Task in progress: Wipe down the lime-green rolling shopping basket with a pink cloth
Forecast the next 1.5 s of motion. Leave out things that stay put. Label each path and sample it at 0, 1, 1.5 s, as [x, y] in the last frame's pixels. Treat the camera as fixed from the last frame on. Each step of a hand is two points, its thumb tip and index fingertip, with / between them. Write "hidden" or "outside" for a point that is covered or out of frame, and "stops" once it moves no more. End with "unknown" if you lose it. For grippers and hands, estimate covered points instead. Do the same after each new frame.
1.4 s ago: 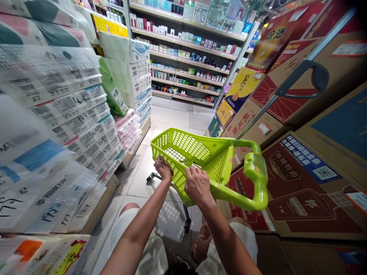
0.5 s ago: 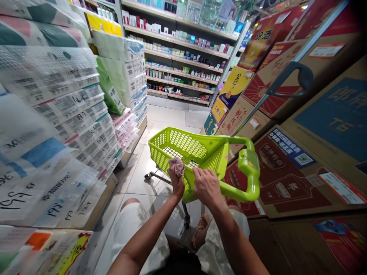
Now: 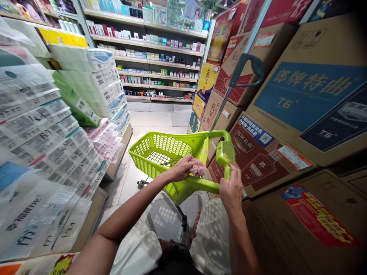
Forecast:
lime-green rolling shopping basket: [170, 159] [174, 161] [170, 166]
pink cloth: [197, 170] [201, 173] [188, 187]
left hand: [193, 172]/[203, 168] [194, 171]/[197, 167] [190, 188]/[189, 185]

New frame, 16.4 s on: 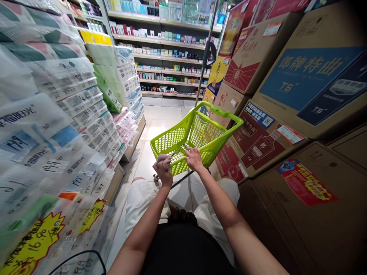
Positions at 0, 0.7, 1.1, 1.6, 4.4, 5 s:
pink cloth: hidden [163, 162] [155, 152] [165, 162] hidden [165, 152]
right hand: [187, 157]/[185, 156] [176, 170]/[173, 169] [181, 176]/[178, 176] [179, 176]/[180, 178] [195, 168]/[198, 175] [182, 175]/[183, 175]

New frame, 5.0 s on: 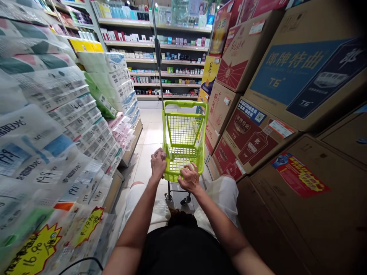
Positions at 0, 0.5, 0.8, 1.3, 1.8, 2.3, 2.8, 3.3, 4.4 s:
lime-green rolling shopping basket: [183, 147] [183, 150] [182, 149] [181, 150] [179, 149] [175, 147] [176, 149] stops
pink cloth: [161, 154] [168, 168] [166, 147] [169, 157] [166, 154] [162, 157] [155, 153] hidden [162, 166]
left hand: [163, 160]/[164, 155] [168, 175]/[171, 170] [167, 154]/[168, 148] [169, 164]/[172, 158] [166, 161]/[168, 155] [163, 162]/[165, 157] [159, 147]/[159, 148] unknown
right hand: [180, 176]/[180, 177] [187, 178]/[187, 179] [188, 179]/[188, 180] [192, 180]/[193, 181] [191, 178]/[191, 179] [184, 174]/[184, 174] [187, 177]/[187, 176] [188, 179]/[189, 178] [188, 181]/[188, 179]

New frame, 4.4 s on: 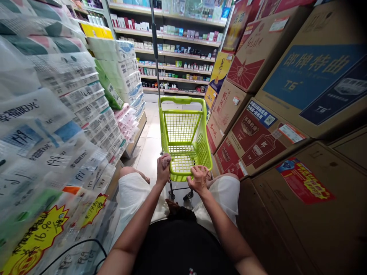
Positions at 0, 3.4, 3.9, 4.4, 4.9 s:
pink cloth: [166, 160] [157, 141] [152, 135] [155, 139] [163, 132]
left hand: [169, 162]/[167, 158] [159, 137]/[158, 138] [152, 129]/[151, 131] [158, 133]/[156, 134] [166, 134]/[167, 132]
right hand: [190, 176]/[190, 174] [184, 181]/[184, 178] [185, 181]/[184, 179] [189, 183]/[187, 180] [189, 182]/[188, 180]

